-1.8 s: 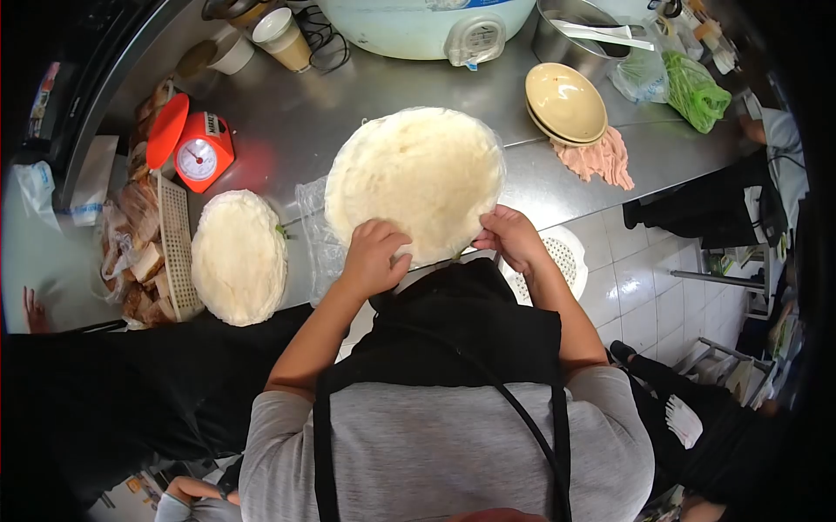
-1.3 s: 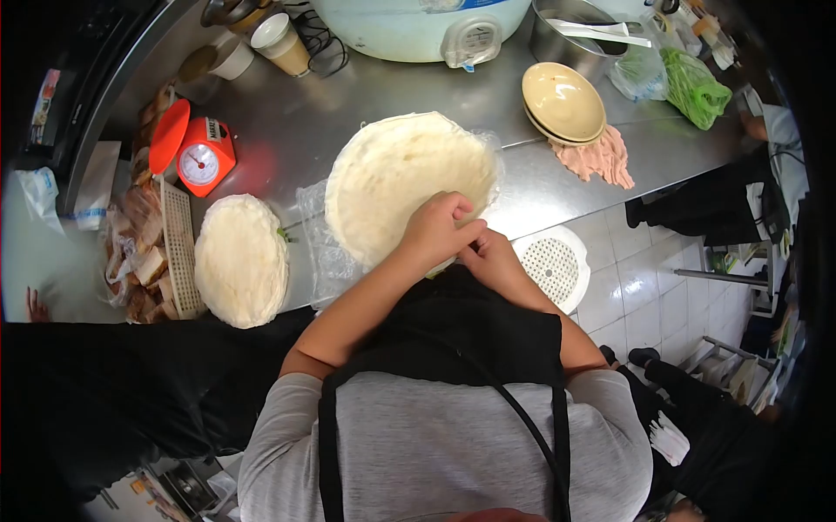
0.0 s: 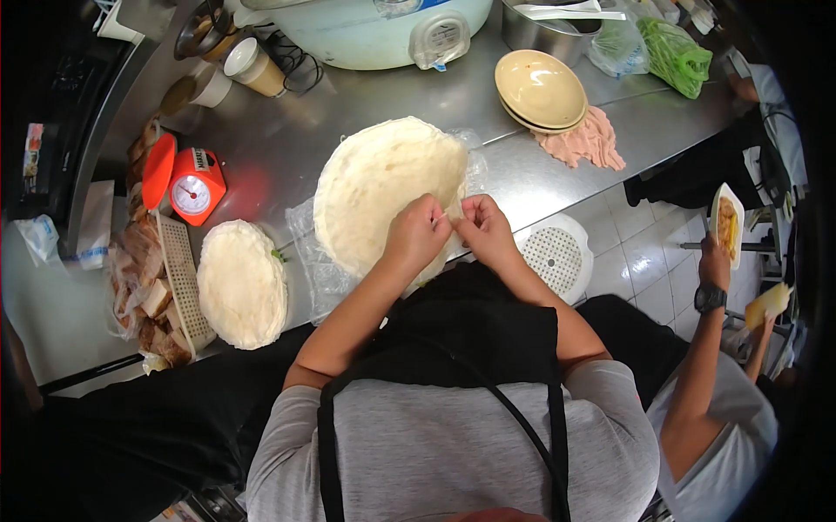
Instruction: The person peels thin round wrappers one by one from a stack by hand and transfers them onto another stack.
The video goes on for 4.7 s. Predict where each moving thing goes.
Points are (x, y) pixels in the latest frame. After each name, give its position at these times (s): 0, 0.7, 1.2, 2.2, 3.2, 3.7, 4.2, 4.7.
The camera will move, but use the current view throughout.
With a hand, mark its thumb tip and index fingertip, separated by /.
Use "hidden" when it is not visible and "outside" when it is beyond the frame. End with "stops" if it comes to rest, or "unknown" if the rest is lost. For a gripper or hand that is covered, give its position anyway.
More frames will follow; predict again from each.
thin round wrapper: (389, 193) (391, 190) (389, 195) (386, 195) (383, 201) (407, 208) (386, 220) (307, 232)
left hand: (442, 216)/(434, 217) (457, 209)/(446, 210) (437, 211)/(430, 215) (437, 205)/(430, 205) (410, 201)/(404, 194) (358, 183)/(353, 181) (346, 198)/(341, 197) (234, 238)/(235, 233)
right hand: (456, 216)/(460, 212) (456, 213)/(457, 218) (468, 216)/(471, 217) (461, 220)/(462, 208) (430, 189)/(440, 182) (464, 177)/(476, 172) (417, 192)/(418, 157) (394, 220)/(390, 175)

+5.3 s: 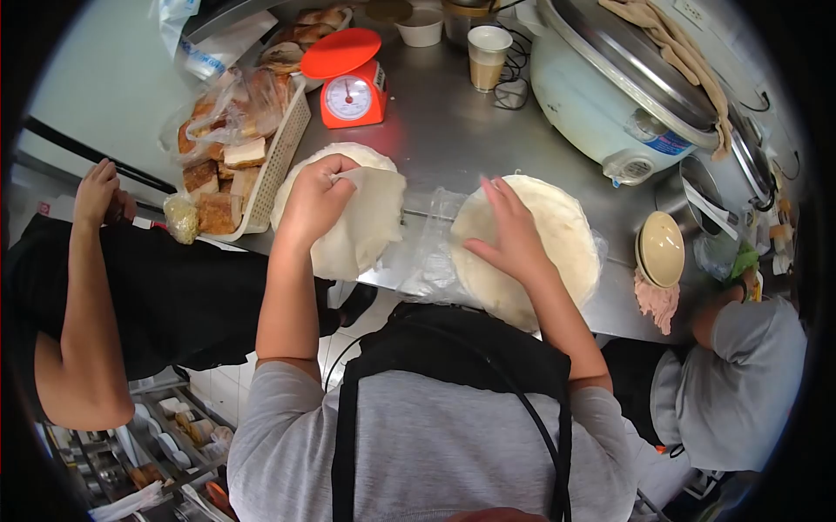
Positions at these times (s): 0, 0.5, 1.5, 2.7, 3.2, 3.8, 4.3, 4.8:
thin round wrapper: (358, 219) (336, 176) (336, 210) stops
left hand: (347, 183)/(357, 178) (272, 185)/(278, 184) (287, 239)/(297, 229) (496, 236)/(487, 240) (492, 291)/(486, 278) (481, 260)/(480, 265) (486, 267)/(486, 270) (493, 259)/(492, 258)
right hand: (472, 240)/(486, 183) (343, 141)/(348, 132) (368, 224)/(366, 221) (513, 311)/(519, 297) (510, 302)/(516, 302) (513, 300)/(518, 299) (494, 263)/(493, 266) (502, 263)/(499, 267)

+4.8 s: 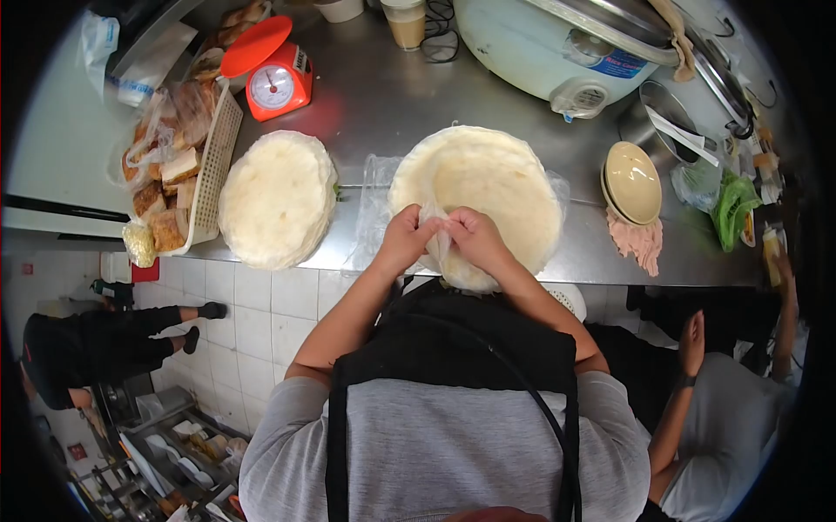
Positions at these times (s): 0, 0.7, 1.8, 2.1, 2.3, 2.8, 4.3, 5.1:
thin round wrapper: (478, 204) (465, 209) (460, 216) (465, 199) (477, 205) (450, 204) (625, 171) (645, 186)
left hand: (435, 220)/(435, 218) (426, 224)/(424, 216) (443, 192)/(442, 183) (436, 176)/(440, 157) (458, 202)/(466, 177) (430, 157)/(426, 156) (465, 141)/(465, 135) (511, 185)/(462, 79)
right hand: (446, 222)/(445, 227) (467, 197)/(468, 198) (492, 209)/(492, 212) (518, 213)/(522, 202) (512, 162)/(522, 144) (497, 161)/(505, 167) (728, 169)/(726, 176) (639, 32)/(663, 40)

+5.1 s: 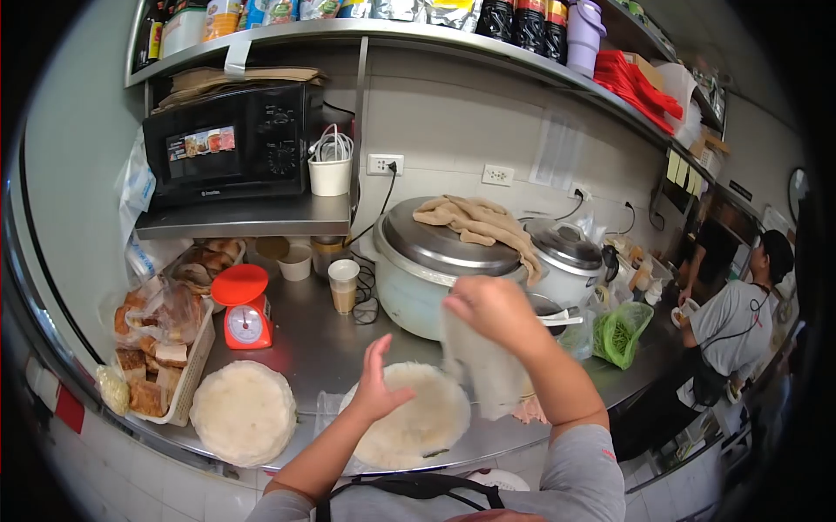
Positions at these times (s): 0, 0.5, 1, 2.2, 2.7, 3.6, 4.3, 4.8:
thin round wrapper: (483, 363) (331, 391) (232, 374) (244, 411) stops
left hand: (416, 388)/(386, 338) (263, 356)/(263, 353) (200, 399)/(200, 397) (364, 428)/(365, 436) (378, 421)/(378, 427) (364, 421)/(365, 431) (360, 424)/(359, 424) (360, 421)/(356, 421)
right hand: (451, 303)/(463, 299) (333, 342)/(344, 326) (259, 393)/(255, 390) (401, 441)/(402, 437) (383, 435)/(385, 432) (381, 440)/(382, 445) (367, 426)/(370, 426) (365, 426)/(364, 427)

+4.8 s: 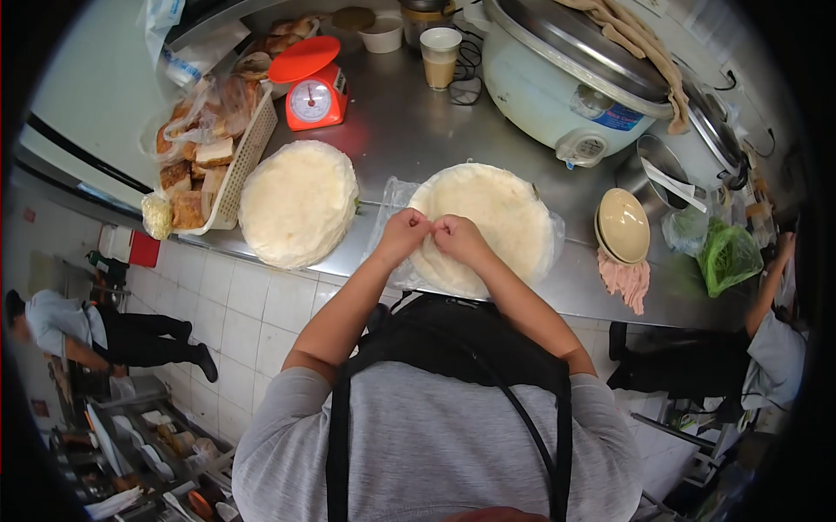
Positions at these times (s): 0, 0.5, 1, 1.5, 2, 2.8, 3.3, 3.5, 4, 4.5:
thin round wrapper: (479, 224) (481, 226) (482, 226) (484, 226) (488, 227) (485, 229) (490, 226) (515, 160) (504, 226) (494, 210)
left hand: (430, 224)/(425, 224) (437, 229)/(435, 231) (450, 236)/(450, 237) (465, 209)/(454, 212) (469, 224)/(465, 227) (465, 219)/(466, 227) (462, 198)/(461, 200) (502, 129)/(502, 121) (488, 207)/(478, 208) (457, 181)/(451, 182)
right hand: (435, 232)/(434, 233) (444, 225)/(449, 231) (468, 226)/(470, 229) (466, 236)/(468, 237) (476, 228)/(476, 233) (496, 220)/(488, 223) (495, 208)/(495, 202) (505, 140)/(505, 131) (509, 257)/(511, 260) (512, 217)/(515, 218)

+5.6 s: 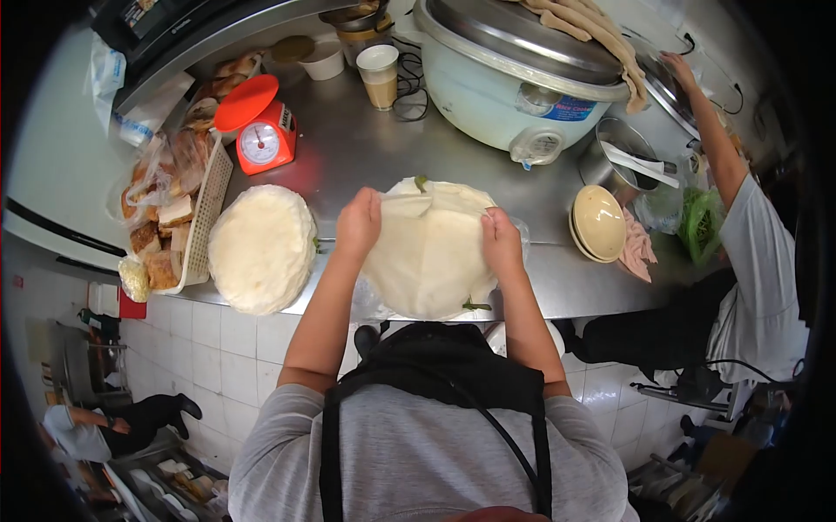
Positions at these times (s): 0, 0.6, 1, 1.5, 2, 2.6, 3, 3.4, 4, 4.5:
thin round wrapper: (428, 251) (433, 258) (412, 243) (274, 223) (268, 282) (258, 248) stops
green leaf strip: (421, 184) (424, 186) (357, 182) (308, 196) (250, 217) (247, 280) stops
left hand: (381, 201)/(376, 197) (432, 211)/(430, 206) (348, 205)/(345, 209) (226, 209)/(227, 208) (220, 239)/(221, 236) (225, 288)/(231, 278) (227, 290)/(233, 279) (354, 257)/(355, 248) (400, 236)/(394, 232) (464, 226)/(461, 227)
right hand: (484, 218)/(485, 211) (451, 214)/(456, 210) (488, 204)/(492, 202) (503, 226)/(512, 221) (268, 248)/(263, 199) (290, 265)/(275, 261) (299, 269)/(292, 264) (524, 250)/(534, 245) (503, 213)/(506, 216) (468, 227)/(465, 229)

